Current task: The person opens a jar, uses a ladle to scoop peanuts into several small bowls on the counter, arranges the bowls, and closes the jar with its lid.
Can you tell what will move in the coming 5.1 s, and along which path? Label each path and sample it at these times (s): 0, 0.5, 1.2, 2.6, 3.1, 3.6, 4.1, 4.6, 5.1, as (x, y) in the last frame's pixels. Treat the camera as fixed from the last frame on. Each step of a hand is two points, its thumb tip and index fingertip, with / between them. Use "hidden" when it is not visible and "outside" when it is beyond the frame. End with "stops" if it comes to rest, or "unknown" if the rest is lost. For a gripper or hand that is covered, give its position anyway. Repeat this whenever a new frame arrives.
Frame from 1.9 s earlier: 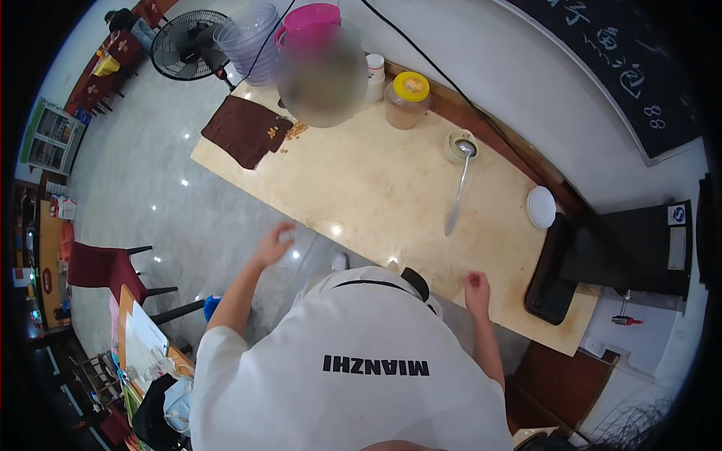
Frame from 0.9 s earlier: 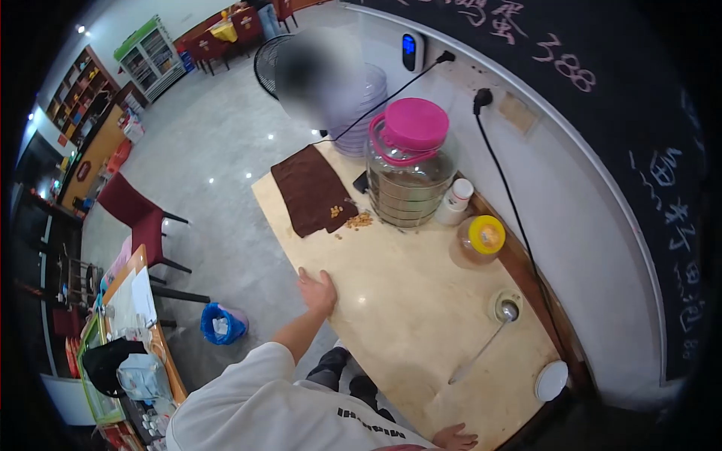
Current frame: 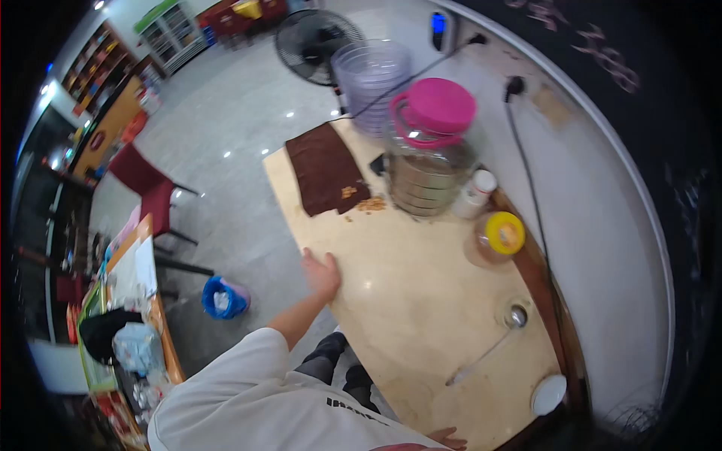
left hand: (329, 255)/(305, 249) (328, 258)/(304, 251) (284, 295)/(276, 288) (247, 254)/(252, 253) unknown

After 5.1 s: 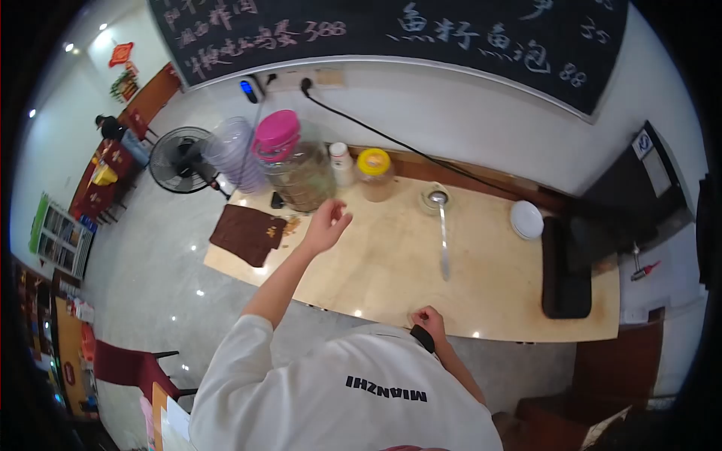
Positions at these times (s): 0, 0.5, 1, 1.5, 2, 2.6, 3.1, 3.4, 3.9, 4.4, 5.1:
clear plastic peanut jar: (376, 180) (380, 186) (385, 243) (389, 283) (392, 281) (382, 295) (387, 271) (385, 268) (379, 268) (386, 263) (372, 262)
yellow jar lid: (373, 162) (376, 160) (384, 229) (379, 273) (380, 272) (373, 287) (375, 260) (372, 257) (366, 256) (370, 252) (333, 235)
left hand: (348, 218)/(342, 209) (392, 175)/(380, 150) (389, 248)/(393, 221) (387, 286)/(388, 270) (387, 285)/(389, 267) (373, 300)/(385, 288) (384, 272)/(386, 256) (380, 270)/(381, 245) (365, 274)/(369, 239) (374, 271)/(378, 238) (323, 223)/(341, 224)
right hand: (415, 315)/(420, 316) (469, 366)/(466, 368) (434, 310)/(446, 295) (370, 298)/(386, 258) (368, 293)/(391, 256) (355, 305)/(373, 271) (357, 279)/(384, 254) (358, 276)/(385, 251) (354, 277)/(387, 251) stops

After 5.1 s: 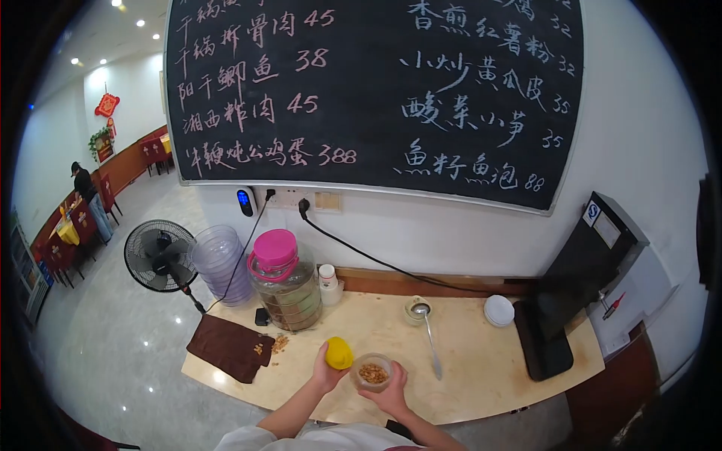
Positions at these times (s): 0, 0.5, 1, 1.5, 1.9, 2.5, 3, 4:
clear plastic peanut jar: (372, 373) (372, 372) (372, 372) (372, 372) (372, 373) (372, 370) (373, 350) (369, 301)
yellow jar lid: (338, 353) (331, 372) (328, 377) (325, 377) (319, 375) (317, 370) stops
left hand: (328, 342)/(343, 342) (321, 360)/(333, 364) (316, 365)/(329, 367) (313, 366)/(326, 368) (315, 368)/(315, 370) (325, 387)/(304, 378) (333, 400)/(321, 386) unknown
right hand: (362, 392)/(393, 362) (363, 392)/(393, 361) (362, 392)/(393, 361) (363, 392)/(394, 361) (363, 392)/(394, 361) (365, 389)/(398, 361) (368, 368)/(386, 367) (382, 383)/(390, 367)

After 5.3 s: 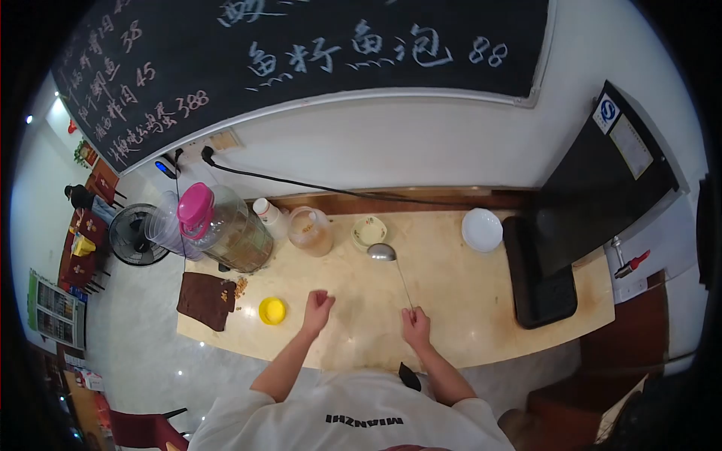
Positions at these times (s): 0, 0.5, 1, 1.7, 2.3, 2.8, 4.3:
metal ladle: (402, 282) (411, 274) (408, 274) (403, 274) (407, 288) (325, 259) (265, 235)
small pale green patterned bowl: (370, 231) (368, 230) (357, 239) (333, 299) stops
left hand: (333, 297)/(326, 292) (362, 237)/(356, 242) (350, 242)/(348, 243) (324, 302)/(321, 303) (307, 336)/(301, 326) (295, 346)/(291, 342) (296, 345)/(293, 339)
right hand: (404, 310)/(410, 318) (406, 306)/(416, 315) (403, 306)/(415, 316) (401, 305)/(413, 315) (410, 313)/(407, 323) (363, 289)/(373, 298) (273, 233)/(285, 229)

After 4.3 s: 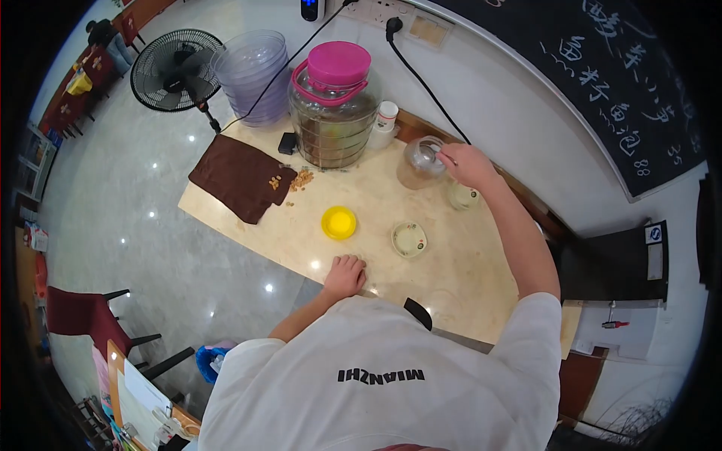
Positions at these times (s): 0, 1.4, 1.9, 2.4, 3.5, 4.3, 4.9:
metal ladle: (442, 156) (483, 207) (440, 267) (443, 268) (490, 286) (498, 322) (499, 303)
small pale green patterned bowl: (408, 239) (408, 239) (408, 239) (408, 239) (413, 221) (403, 219) (403, 219)
small pale green patterned bowl: (464, 196) (464, 196) (464, 196) (464, 196) (464, 196) (462, 193) (451, 249)
left hand: (363, 273)/(363, 266) (364, 273)/(364, 267) (365, 272)/(366, 266) (365, 273)/(366, 266) (432, 234)/(426, 203) (453, 198)/(443, 197) (439, 251)/(432, 252)
right hand: (440, 155)/(448, 158) (513, 218)/(506, 220) (451, 291)/(451, 286) (448, 302)/(446, 296) (504, 314)/(499, 310) (505, 348)/(501, 342) (512, 332)/(507, 327)

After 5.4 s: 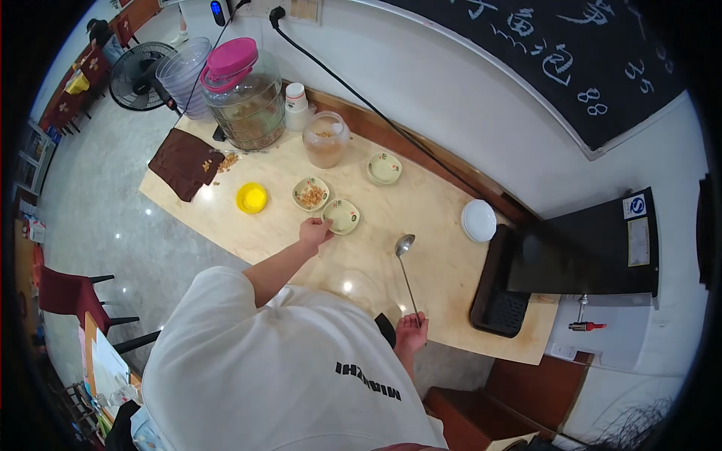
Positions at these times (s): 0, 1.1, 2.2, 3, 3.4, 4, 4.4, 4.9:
metal ladle: (407, 283) (319, 136) (340, 128) (338, 243) (349, 235) (370, 231) (393, 248) (419, 271)
left hand: (331, 221)/(324, 222) (272, 237)/(267, 233) (271, 236)/(266, 233) (274, 238)/(269, 233) (270, 243)/(267, 235) (271, 235)/(269, 232) (320, 209)/(317, 206) (361, 168)/(346, 167)
right hand: (429, 319)/(419, 314) (328, 155)/(331, 148) (367, 117)/(365, 122) (339, 277)/(337, 265) (359, 267)/(360, 258) (398, 265)/(390, 257) (423, 279)/(415, 272) (441, 301)/(434, 294)

